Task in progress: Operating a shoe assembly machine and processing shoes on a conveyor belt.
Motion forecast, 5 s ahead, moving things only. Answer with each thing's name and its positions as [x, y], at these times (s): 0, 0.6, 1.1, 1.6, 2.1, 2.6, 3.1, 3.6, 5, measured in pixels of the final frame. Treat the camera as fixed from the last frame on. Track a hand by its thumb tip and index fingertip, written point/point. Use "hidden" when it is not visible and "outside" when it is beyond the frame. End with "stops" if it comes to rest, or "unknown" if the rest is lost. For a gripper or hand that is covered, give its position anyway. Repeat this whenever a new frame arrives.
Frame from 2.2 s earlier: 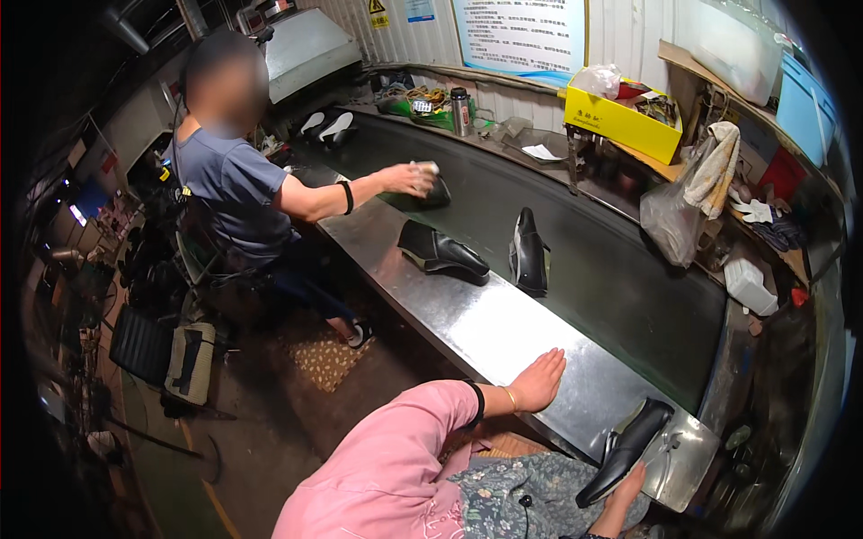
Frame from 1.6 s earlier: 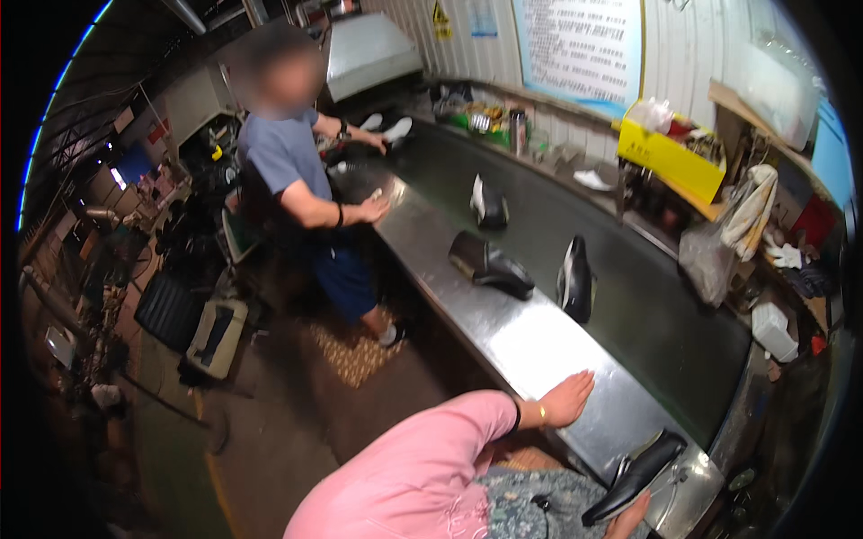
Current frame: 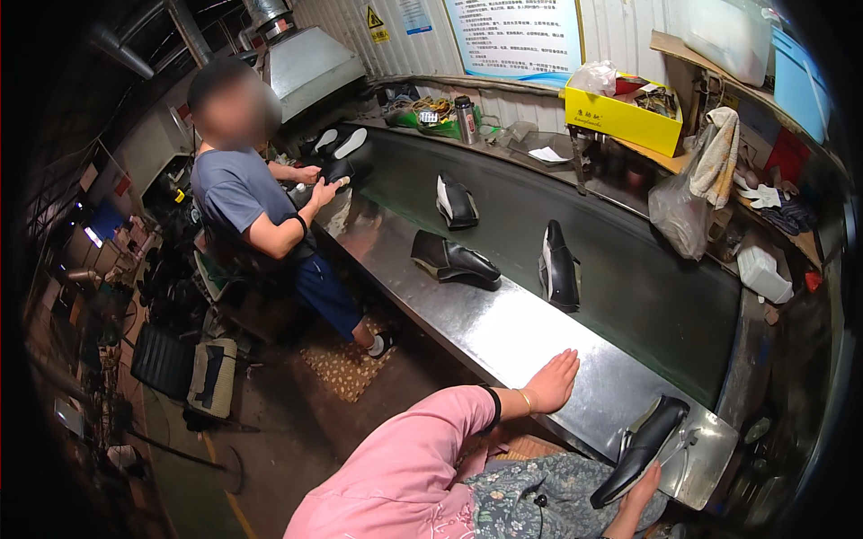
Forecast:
black leather shoe on a last: [642, 450] [642, 450] [641, 449] [641, 450] [642, 449] [641, 454] [665, 452] [644, 458] [649, 455]
left hand: [570, 382]/[575, 360] [570, 381]/[575, 359] [570, 382]/[575, 359] [570, 382]/[574, 360] [569, 381]/[575, 359] [559, 383]/[564, 364] [559, 372]/[567, 353] [623, 426]/[635, 419] [629, 467]/[643, 412]
right hand: [657, 463]/[651, 455] [658, 463]/[652, 454] [658, 463]/[651, 454] [658, 464]/[651, 455] [657, 464]/[652, 457] [641, 470]/[646, 460] [605, 464]/[647, 455] unknown

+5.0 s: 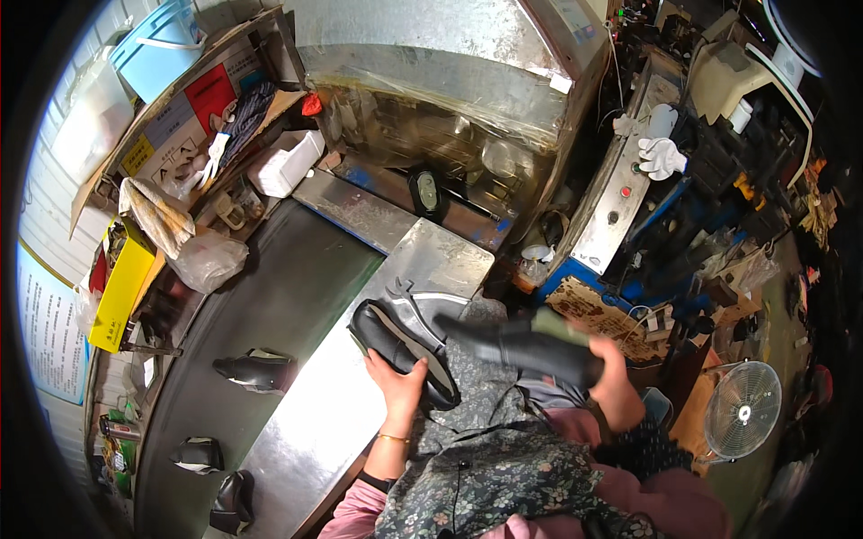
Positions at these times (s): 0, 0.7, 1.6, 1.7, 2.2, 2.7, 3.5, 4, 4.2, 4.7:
black leather shoe on a last: [403, 353] [440, 315] [750, 250] [751, 250] [747, 227] [748, 221] [756, 227] stops
black leather shoe on a last: [523, 348] [474, 218] stops
black leather shoe on a last: [255, 371] [255, 371] [255, 371] [255, 371] [255, 371] [255, 371] [295, 310] [472, 372] [485, 385] [487, 374]
left hand: [424, 363]/[366, 348] [489, 388]/[426, 343] [491, 430]/[495, 408] [490, 430]/[496, 409] [472, 416]/[474, 393] [302, 306]/[267, 327] [295, 330]/[275, 327] [481, 381]/[441, 337] [485, 364]/[458, 323] [480, 330]/[472, 312]
right hand: [593, 335]/[558, 321] [457, 377]/[469, 317] [736, 272]/[752, 252] [727, 272]/[747, 251] [716, 259]/[737, 236] [734, 235]/[744, 216] [564, 381]/[561, 375] [462, 337]/[456, 314] [470, 358]/[463, 331] [529, 346]/[514, 363]

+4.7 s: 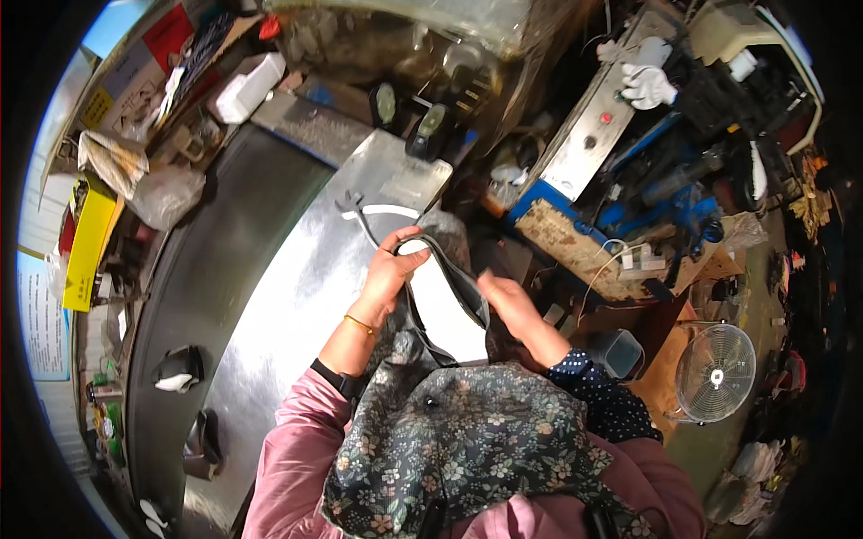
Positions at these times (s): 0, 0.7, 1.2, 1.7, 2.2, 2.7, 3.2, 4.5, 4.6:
black leather shoe on a last: [750, 172] [750, 172] [750, 172] [750, 172] [728, 209] [495, 236] [422, 334] [431, 136] [431, 136]
black leather shoe on a last: [442, 302] [447, 314] [403, 299] [417, 300] [306, 290] [297, 289] [297, 289] [744, 209] [747, 208]
left hand: [428, 252]/[422, 233] [435, 253]/[433, 234] [393, 249]/[383, 258] [423, 336]/[402, 306] [365, 356]/[358, 329] [423, 233]/[449, 217] [339, 323]/[320, 299] [359, 310]/[361, 297] [358, 308]/[360, 295]
right hand: [484, 272]/[468, 291] [460, 316]/[464, 297] [410, 300]/[436, 277] [431, 293]/[437, 267] [712, 212]/[742, 194] [510, 325]/[574, 227] [475, 313]/[456, 301] [729, 223]/[753, 203] [730, 222]/[752, 202]

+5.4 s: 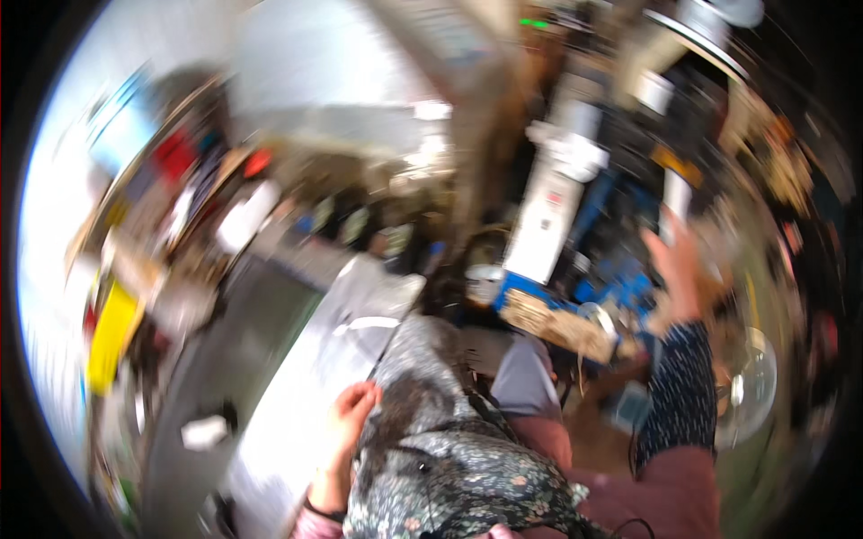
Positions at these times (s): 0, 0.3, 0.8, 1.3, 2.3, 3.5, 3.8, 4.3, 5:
black leather shoe on a last: [673, 205] [679, 199] [689, 197] [689, 197] [689, 197] [689, 197] [689, 197] [689, 197] [682, 224]
black leather shoe on a last: [209, 427] [209, 427] [215, 400] [289, 368] [431, 399] [407, 391] [411, 390] [344, 377] [291, 401]
left hand: [373, 392]/[375, 385] [281, 402]/[255, 405] [238, 390]/[208, 369] [288, 403]/[288, 405] [412, 372]/[402, 348] [393, 353]/[386, 364] [405, 387]/[384, 367] [348, 407]/[333, 392] [395, 426]/[384, 400]
right hand: [652, 238]/[668, 209] [669, 206]/[681, 186] [648, 239]/[641, 223] [393, 340]/[388, 316] [459, 388]/[468, 402] [413, 383]/[434, 363] [419, 386]/[435, 360] [501, 284]/[493, 282] [681, 246]/[704, 223]

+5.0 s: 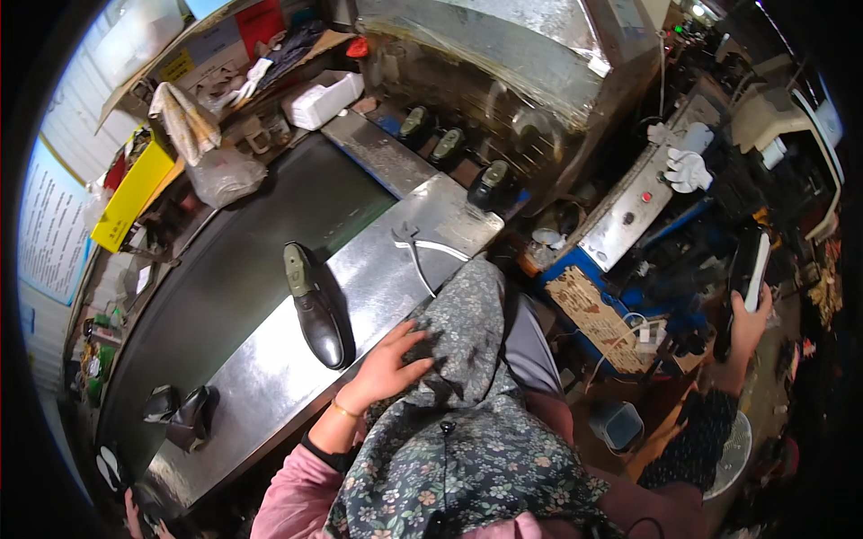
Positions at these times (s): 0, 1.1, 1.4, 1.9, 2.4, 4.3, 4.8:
black leather shoe on a last: [748, 274] [488, 221] [473, 162] [488, 184] stops
black leather shoe on a last: [316, 306] [316, 306] [316, 306] [303, 299] [345, 318] hidden hidden
left hand: [428, 366]/[423, 333] [293, 358]/[280, 350] [299, 350]/[279, 341] [336, 294]/[294, 282] [335, 294]/[332, 283] [317, 347]/[315, 338] [190, 402]/[190, 440]
right hand: [741, 293]/[765, 283] [551, 221]/[532, 218] [484, 166]/[485, 153] [444, 314]/[437, 300] [412, 316]/[400, 284] unknown

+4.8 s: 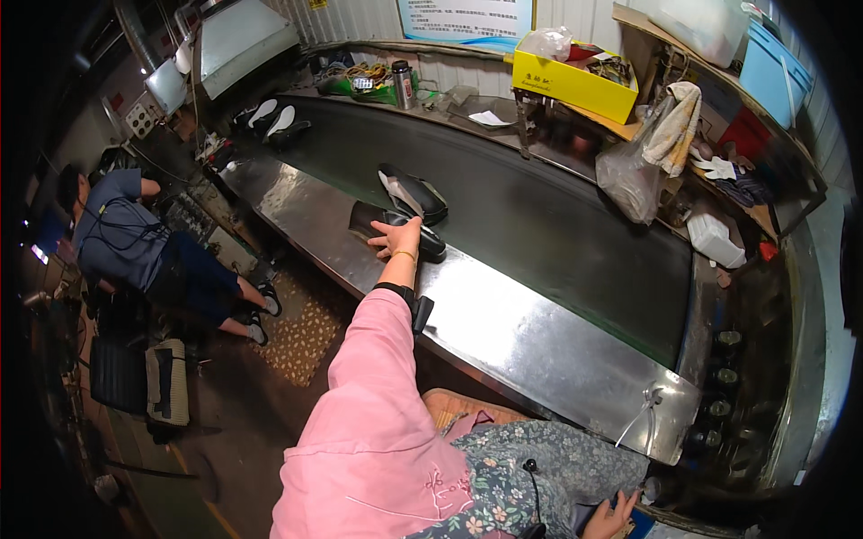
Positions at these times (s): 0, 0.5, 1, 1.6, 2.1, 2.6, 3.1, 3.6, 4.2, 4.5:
black leather shoe on a last: [398, 233] [453, 281] [625, 496] [595, 502] [586, 508] [585, 503] [586, 504] [605, 485] [624, 495] [633, 388]
left hand: [418, 221]/[371, 225] [459, 298]/[432, 285] [598, 494]/[633, 463] [656, 466]/[649, 479] [627, 502]/[644, 483] [620, 489]/[629, 473] [624, 487]/[634, 473] [632, 463]/[610, 448] [578, 512]/[611, 474] [570, 415]/[597, 357]
right hand: [611, 502]/[624, 494] [633, 469]/[638, 460] [700, 487]/[708, 473] [641, 493]/[653, 480] [585, 519]/[586, 513] [597, 502]/[576, 504] [584, 515]/[587, 506] [607, 487]/[621, 490] [627, 510]/[639, 496] outside

